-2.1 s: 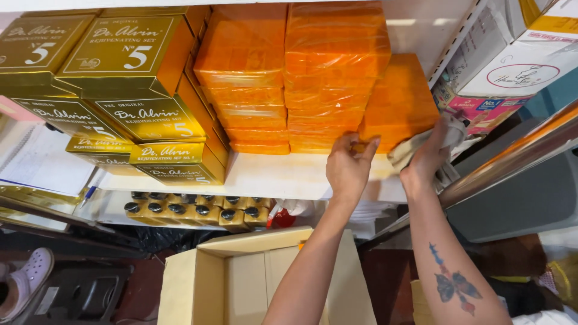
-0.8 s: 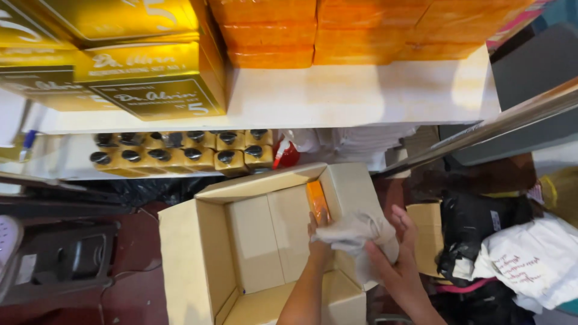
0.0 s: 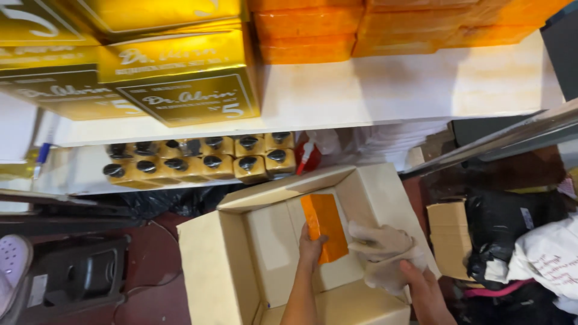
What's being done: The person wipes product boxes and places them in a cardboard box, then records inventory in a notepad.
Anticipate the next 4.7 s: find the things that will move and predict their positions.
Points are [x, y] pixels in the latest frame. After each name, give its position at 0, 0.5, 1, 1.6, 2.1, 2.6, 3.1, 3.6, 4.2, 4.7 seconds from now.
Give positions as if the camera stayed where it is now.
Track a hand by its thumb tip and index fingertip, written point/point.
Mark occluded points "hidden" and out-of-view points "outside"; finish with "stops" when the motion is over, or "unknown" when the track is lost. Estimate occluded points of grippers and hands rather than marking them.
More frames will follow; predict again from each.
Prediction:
orange wrapped soap pack: [325, 227] outside outside outside outside outside outside outside stops
gray cleaning cloth: [387, 253] [337, 272] [387, 320] [469, 294] [512, 209] [546, 90] [522, 35] [502, 54] [400, 99] [439, 74]
left hand: [326, 238]/[314, 218] [309, 282]/[320, 266] [319, 284]/[317, 250] [436, 245]/[419, 192] outside/[533, 68] [562, 49]/outside [521, 45]/outside [422, 127]/[412, 80] [248, 270]/[220, 237] [180, 295]/[152, 266]
right hand: [405, 263]/[402, 249] [320, 302]/[336, 287] outside/[389, 313] [503, 255]/[467, 247] [574, 185]/[528, 161] outside/[566, 41] outside/[525, 1] [454, 86]/[492, 39] [384, 103]/[407, 100] [243, 260]/[254, 223]

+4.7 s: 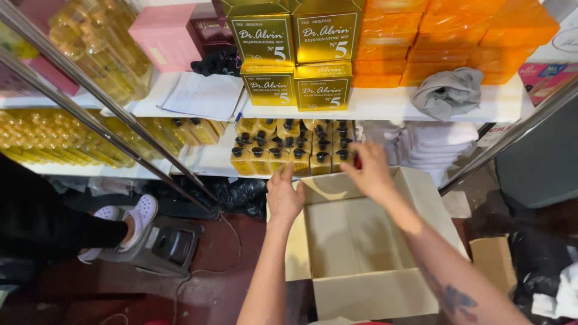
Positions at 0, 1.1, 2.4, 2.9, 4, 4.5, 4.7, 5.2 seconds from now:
lined spiral notepad: [203, 97] [203, 97] [335, 180] [431, 107] [434, 86] [432, 94] stops
blue ballpoint pen: [239, 116] [239, 116] [417, 232] [499, 139] [457, 73] [445, 69] [442, 68] [439, 65]
left hand: [301, 184]/[290, 162] [233, 122]/[237, 122] [297, 194]/[309, 187] [403, 136]/[407, 129] [407, 82]/[408, 75] [401, 92]/[403, 81] stops
right hand: [343, 166]/[352, 148] [256, 125]/[259, 128] [390, 214]/[385, 211] [471, 118]/[467, 112] [428, 58]/[423, 70] [414, 62]/[414, 79] [412, 61]/[414, 77] [409, 59]/[413, 76]

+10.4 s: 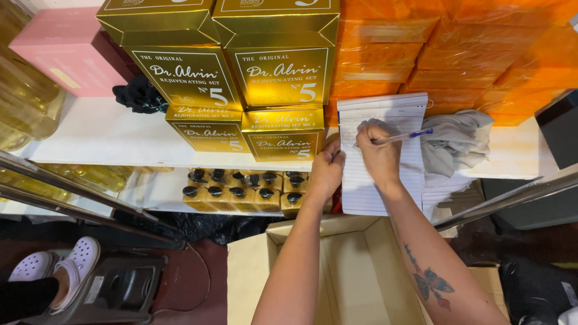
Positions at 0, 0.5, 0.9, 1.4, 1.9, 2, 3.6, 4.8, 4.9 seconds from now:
blue ballpoint pen: [395, 138] [396, 137] [395, 138] [397, 139] [397, 139] [398, 137] [402, 138] [409, 142] [409, 143]
right hand: [361, 127]/[367, 148] [363, 126]/[367, 146] [363, 127]/[368, 146] [367, 128]/[368, 145] [369, 125]/[371, 146] [370, 126]/[372, 147] [371, 130]/[380, 148] [376, 129]/[381, 148] [377, 130]/[380, 147]

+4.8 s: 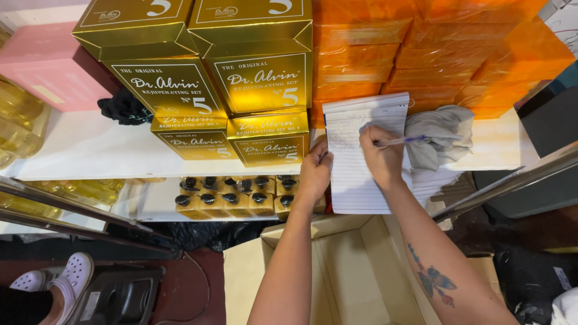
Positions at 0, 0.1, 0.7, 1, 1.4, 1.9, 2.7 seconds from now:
blue ballpoint pen: [397, 141] [398, 142] [402, 135] [398, 133] [406, 137] [406, 135] [416, 137]
right hand: [364, 130]/[371, 148] [366, 130]/[370, 147] [371, 127]/[372, 145] [370, 129]/[375, 146] [373, 127]/[370, 142] [373, 125]/[373, 143] [392, 115]/[380, 129]

